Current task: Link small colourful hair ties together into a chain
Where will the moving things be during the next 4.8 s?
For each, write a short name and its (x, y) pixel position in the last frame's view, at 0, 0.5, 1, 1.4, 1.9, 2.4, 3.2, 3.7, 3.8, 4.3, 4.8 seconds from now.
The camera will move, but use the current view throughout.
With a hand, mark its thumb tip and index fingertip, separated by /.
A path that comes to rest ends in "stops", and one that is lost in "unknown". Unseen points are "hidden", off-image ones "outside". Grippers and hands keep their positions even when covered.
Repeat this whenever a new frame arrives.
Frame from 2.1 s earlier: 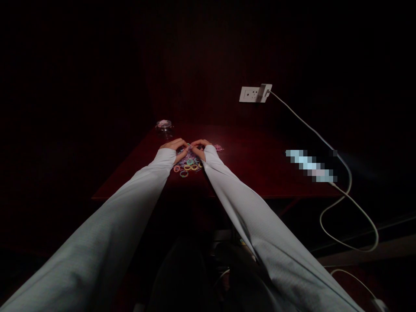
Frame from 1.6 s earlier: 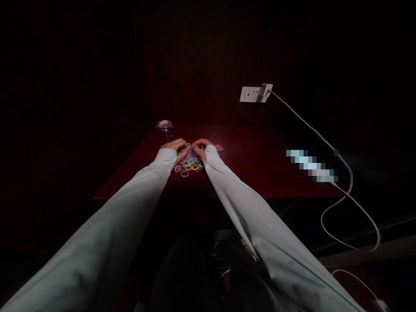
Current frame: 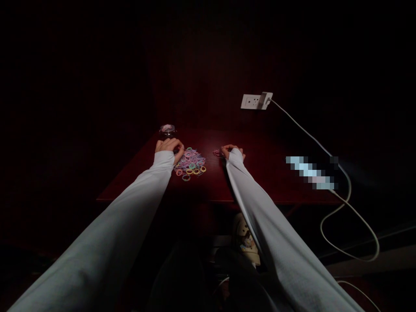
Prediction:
left hand: (182, 147)/(181, 150) (181, 147)/(181, 149) (180, 147)/(180, 149) (180, 148)/(180, 151) (179, 148)/(180, 151) (175, 142)/(177, 149) (175, 142)/(177, 149) (177, 142)/(177, 149) stops
right hand: (222, 147)/(222, 151) (223, 149)/(222, 150) (222, 150)/(222, 151) (222, 150)/(223, 150) (221, 149)/(222, 149) (210, 145)/(209, 145) (186, 162)/(185, 154) (189, 156)/(189, 154) (189, 157)/(189, 154) (184, 164)/(181, 161) (185, 165)/(186, 163)

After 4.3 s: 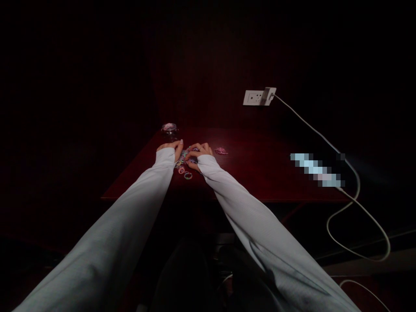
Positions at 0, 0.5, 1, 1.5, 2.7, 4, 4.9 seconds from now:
pink hair tie: hidden hidden hidden (187, 161) (191, 153) (192, 149) (192, 148)
left hand: (179, 141)/(180, 146) (181, 142)/(181, 148) (182, 142)/(183, 148) (183, 143)/(183, 151) (190, 148)/(186, 154) stops
right hand: (186, 162)/(184, 160) (188, 163)/(188, 162) (189, 160)/(188, 160) (188, 164)/(186, 162) (189, 156)/(190, 154) (191, 148)/(191, 152) (191, 146)/(192, 152)

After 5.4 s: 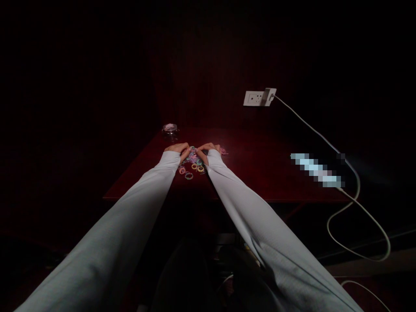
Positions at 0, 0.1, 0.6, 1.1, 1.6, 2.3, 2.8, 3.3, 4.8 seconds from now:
right hand: (193, 147)/(194, 152) (193, 147)/(194, 152) (201, 144)/(201, 150) (206, 143)/(205, 148) (207, 141)/(206, 148) (194, 144)/(195, 150) (195, 144)/(195, 149) (194, 146)/(194, 151) (195, 150)/(195, 152)

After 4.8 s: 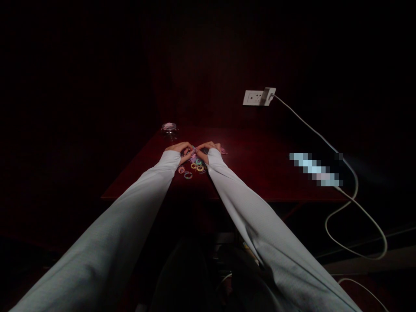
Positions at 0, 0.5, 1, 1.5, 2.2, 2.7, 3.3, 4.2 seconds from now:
left hand: (191, 152)/(191, 151) (191, 153)/(192, 150) (189, 153)/(190, 152) (190, 153)/(190, 152) (187, 151)/(187, 151) (185, 150)/(184, 149) (182, 148)/(182, 148) (189, 152)/(188, 150)
right hand: (195, 149)/(194, 151) (193, 151)/(194, 152) (196, 151)/(195, 151) (194, 152)/(198, 153) (199, 149)/(203, 152) (203, 147)/(207, 151) (207, 148)/(210, 151) (196, 149)/(197, 150)

